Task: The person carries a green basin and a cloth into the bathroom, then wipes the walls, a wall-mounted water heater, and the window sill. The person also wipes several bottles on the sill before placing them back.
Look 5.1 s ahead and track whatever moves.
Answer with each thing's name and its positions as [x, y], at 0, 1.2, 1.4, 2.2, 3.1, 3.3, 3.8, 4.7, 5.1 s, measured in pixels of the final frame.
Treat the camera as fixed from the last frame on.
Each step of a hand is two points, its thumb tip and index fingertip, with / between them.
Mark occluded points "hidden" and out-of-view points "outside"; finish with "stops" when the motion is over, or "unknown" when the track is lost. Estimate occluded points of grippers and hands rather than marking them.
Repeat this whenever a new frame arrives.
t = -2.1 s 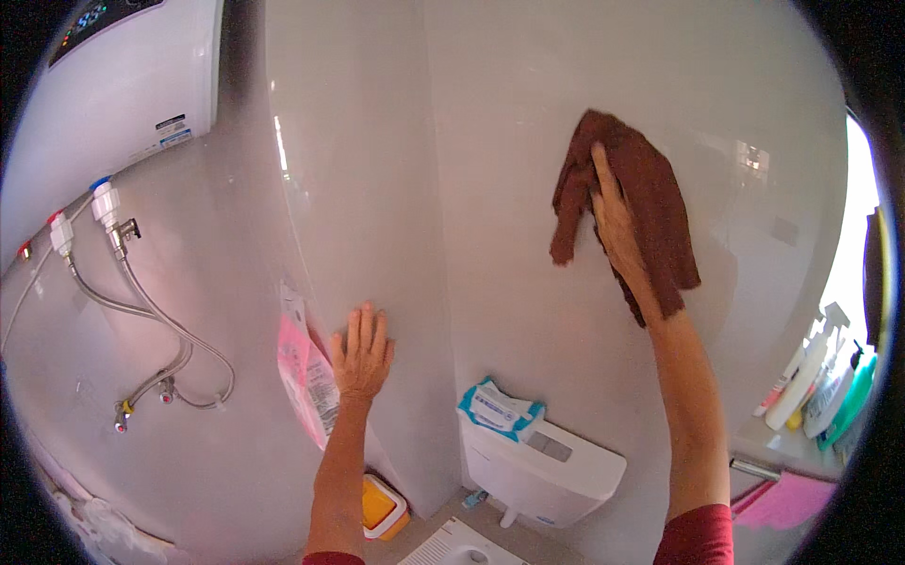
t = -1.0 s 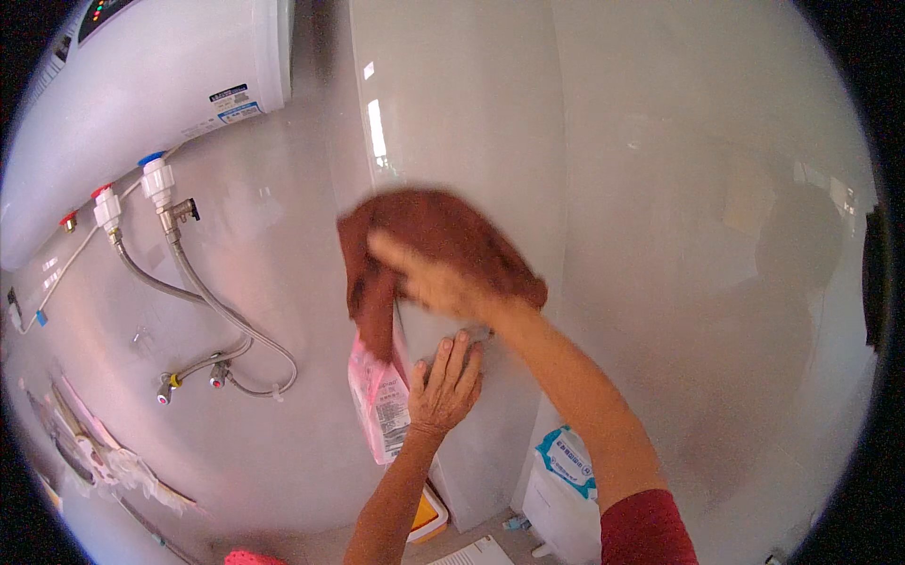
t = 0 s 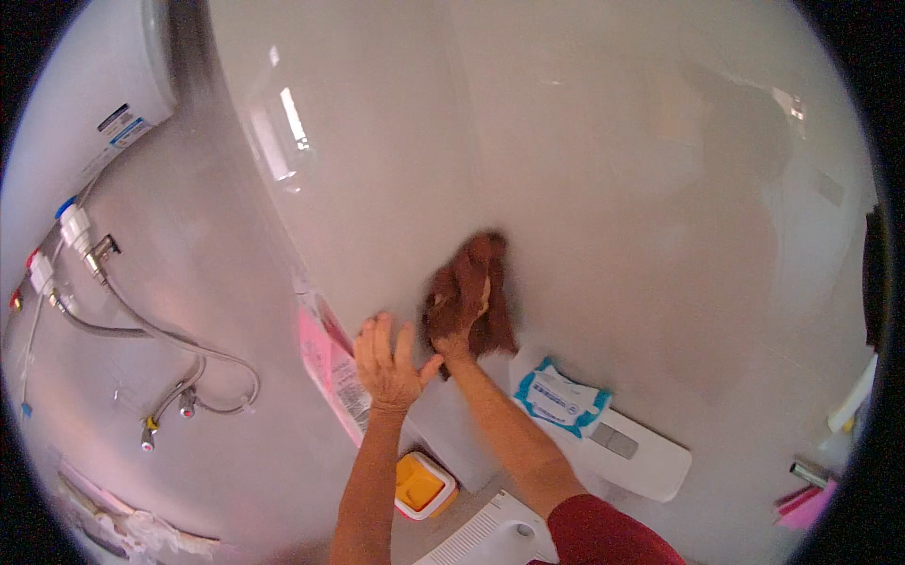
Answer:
brown cleaning cloth: [471, 294] [456, 387] [475, 333] [649, 452] [575, 405] [561, 398] [651, 465] [559, 409] [636, 466]
blue and white wet wipes pack: [561, 397] [561, 397] [561, 397] [566, 398] [500, 496] [503, 525] outside outside outside
left hand: [443, 357]/[405, 322] [458, 564]/[452, 560] outside [569, 398]/[506, 401] [471, 497]/[459, 486] [479, 523]/[466, 509] [472, 556]/[465, 535] outside outside
right hand: [421, 297]/[448, 269] [437, 381]/[458, 348] [454, 360]/[470, 322] [634, 480]/[635, 452] [536, 415]/[531, 390] [514, 408]/[508, 387] [641, 487]/[634, 468] [528, 437]/[522, 426] [624, 502]/[621, 490]

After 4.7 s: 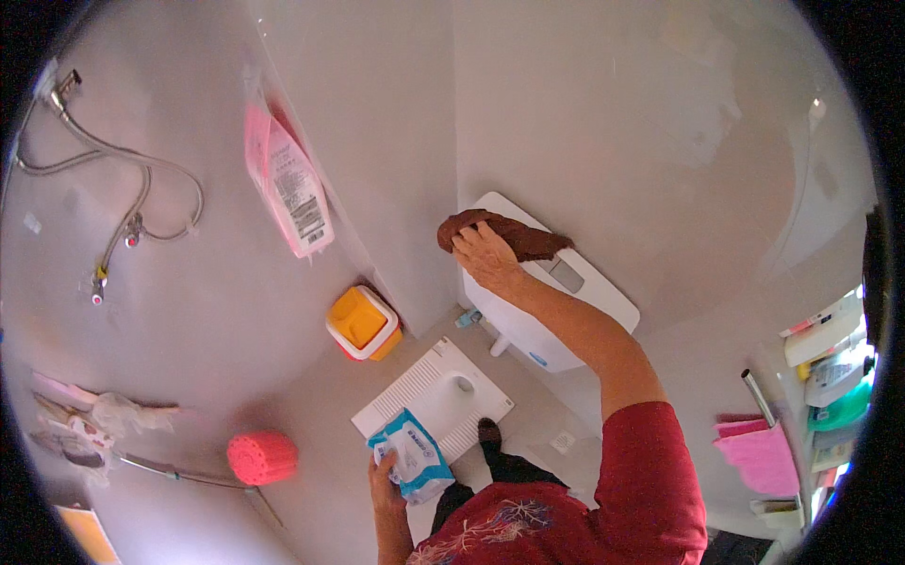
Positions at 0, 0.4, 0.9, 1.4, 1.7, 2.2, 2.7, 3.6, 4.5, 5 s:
brown cleaning cloth: [502, 234] [578, 317] [508, 274] [510, 334] [572, 368] [506, 268] [592, 317] [610, 319] [527, 242] [627, 331]
blue and white wet wipes pack: [410, 455] [406, 462] [400, 476] [414, 474] [404, 473] [407, 482] [408, 463] [341, 316] [358, 311] [355, 311]
left hand: [395, 454]/[393, 441] [387, 461]/[388, 449] [379, 474]/[376, 465] [394, 470]/[391, 465] [383, 469]/[379, 463] [391, 477]/[386, 470] [386, 457]/[388, 453] [323, 315]/[320, 320] [367, 322]/[358, 307] [516, 287]/[546, 242]
right hand: [468, 260]/[463, 248] [563, 356]/[560, 341] [495, 300]/[485, 284] [500, 333]/[490, 323] [566, 372]/[554, 359] [504, 304]/[492, 276] [572, 339]/[566, 306] [601, 320]/[610, 297] [499, 251]/[504, 234] [635, 333]/[634, 321]

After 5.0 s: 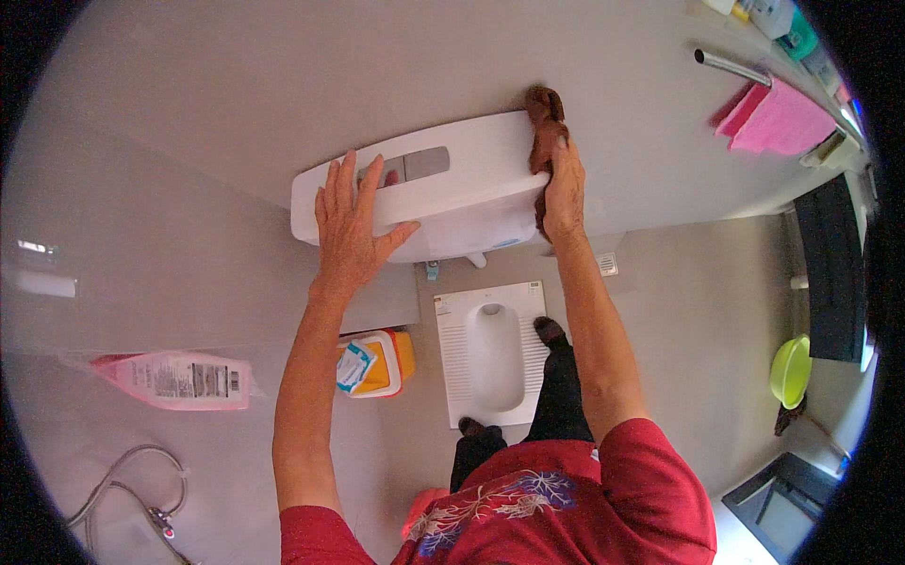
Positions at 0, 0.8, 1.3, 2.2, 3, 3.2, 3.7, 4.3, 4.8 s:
brown cleaning cloth: [546, 145] [494, 228] [463, 258] [450, 248] [536, 230] [517, 217] [376, 224] [449, 179] [482, 170]
left hand: [405, 230]/[376, 167] [405, 233]/[377, 173] [410, 222]/[384, 167] [479, 237]/[457, 234] [507, 238]/[512, 217] [549, 206]/[528, 195] [400, 204]/[369, 201] [544, 158]/[499, 128] [535, 165]/[512, 144]
right hand: [554, 139]/[542, 129] [467, 218]/[471, 219] [457, 253]/[470, 239] [502, 190]/[460, 157] [500, 181]/[472, 149] [517, 149]/[490, 112] [515, 146]/[487, 112] [567, 120]/[530, 95] [649, 215]/[628, 192]

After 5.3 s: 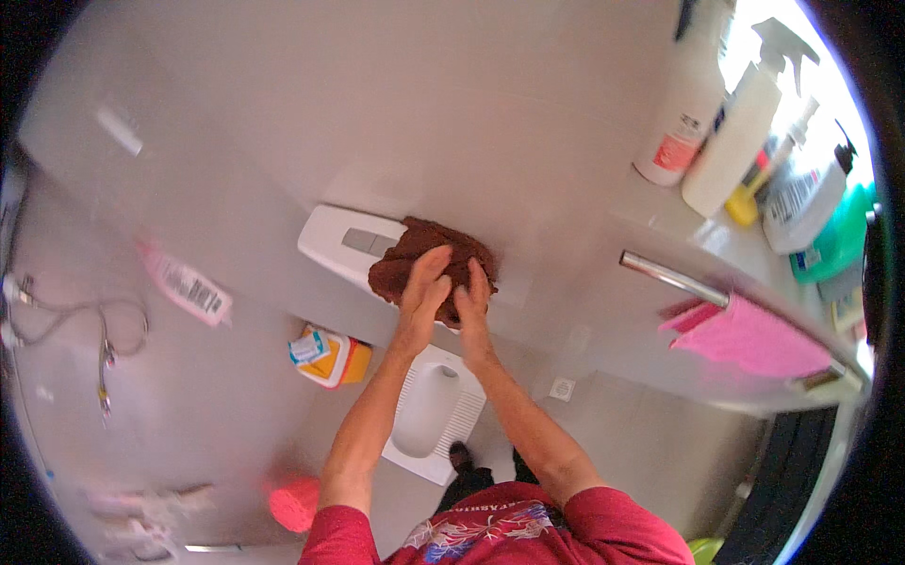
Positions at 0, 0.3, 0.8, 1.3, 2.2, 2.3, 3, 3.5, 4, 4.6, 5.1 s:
brown cleaning cloth: [433, 264] [446, 272] [557, 312] [515, 267] [541, 274] [573, 277] [663, 307] [524, 298] [525, 282] [651, 322] [632, 322]
left hand: [444, 284]/[443, 251] [396, 279]/[397, 260] [437, 293]/[429, 264] [429, 288]/[425, 266] [422, 274]/[418, 249] [422, 275]/[417, 249] [433, 288]/[427, 263] stops
right hand: [457, 292]/[477, 263] [462, 285]/[479, 269] [506, 296]/[530, 270] [500, 257]/[493, 234] [523, 268]/[531, 253] [555, 272]/[576, 260] [653, 294]/[663, 294] [510, 291]/[501, 279] [513, 273]/[509, 259] [658, 317]/[666, 315] [627, 307]/[640, 304]

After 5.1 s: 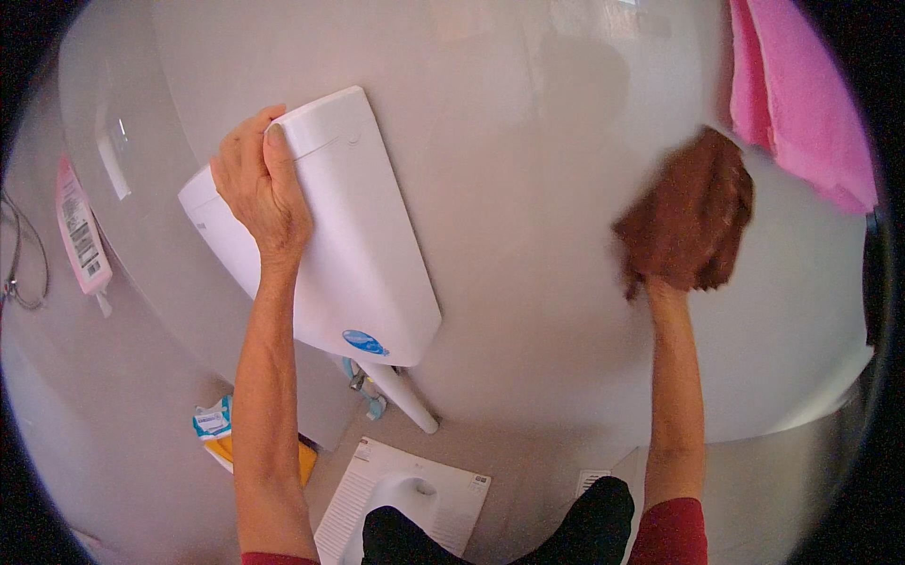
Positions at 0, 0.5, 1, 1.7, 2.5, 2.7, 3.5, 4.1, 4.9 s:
brown cleaning cloth: [689, 216] [409, 188] [442, 347] [424, 350] [372, 345] [343, 387] [414, 377] [386, 358] [445, 390]
left hand: [275, 134]/[284, 115] [278, 128]/[288, 113] [280, 131]/[291, 114] [293, 167]/[255, 119] [385, 393]/[381, 370] [364, 387]/[363, 371] [426, 376]/[417, 369] [408, 346]/[395, 336] [467, 399]/[462, 396]
right hand: [667, 189]/[682, 168] [375, 173]/[377, 145] [419, 328]/[427, 303] [411, 361]/[407, 353] [370, 356]/[368, 342] [365, 435]/[345, 420] [336, 290]/[320, 247] [345, 283]/[319, 249] [349, 277]/[306, 260]

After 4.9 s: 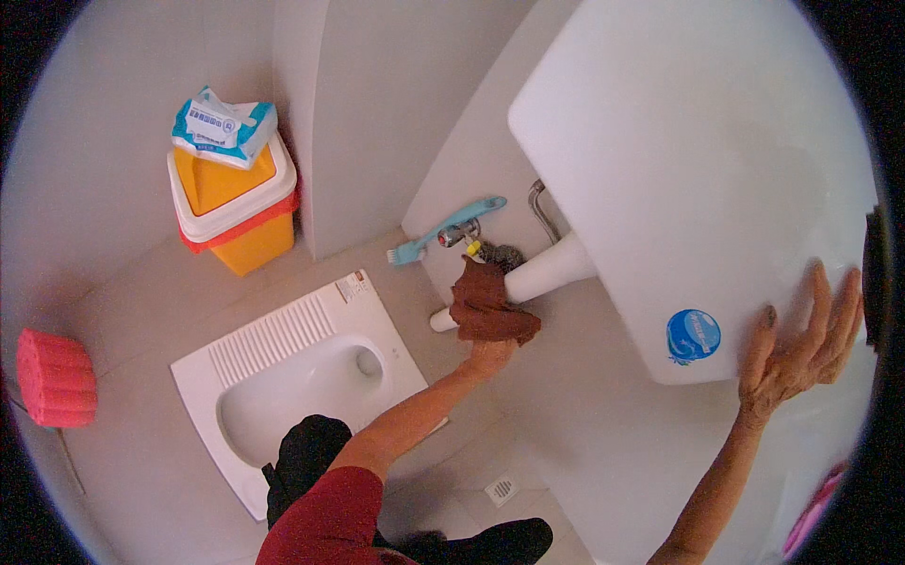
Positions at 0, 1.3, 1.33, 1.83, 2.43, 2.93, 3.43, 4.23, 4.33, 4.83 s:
brown cleaning cloth: [488, 305] [510, 324] [504, 330] [611, 343] [727, 410] [727, 435] [569, 383] [749, 406] [736, 373] [766, 370]
left hand: [500, 335]/[495, 325] [531, 346]/[526, 341] [527, 351]/[522, 347] [618, 394]/[619, 380] [744, 426]/[764, 406] [708, 445]/[745, 434] [571, 391]/[581, 368] [743, 412]/[775, 392] [738, 379]/[771, 358] [770, 391]/[796, 357]
right hand: [785, 304]/[820, 268] [652, 450]/[666, 440] [631, 466]/[643, 456] [525, 511]/[532, 504] [507, 510]/[513, 502] [498, 523]/[504, 518] [477, 535]/[481, 524] [473, 523]/[473, 508] [468, 521]/[467, 506] [463, 510]/[464, 498]

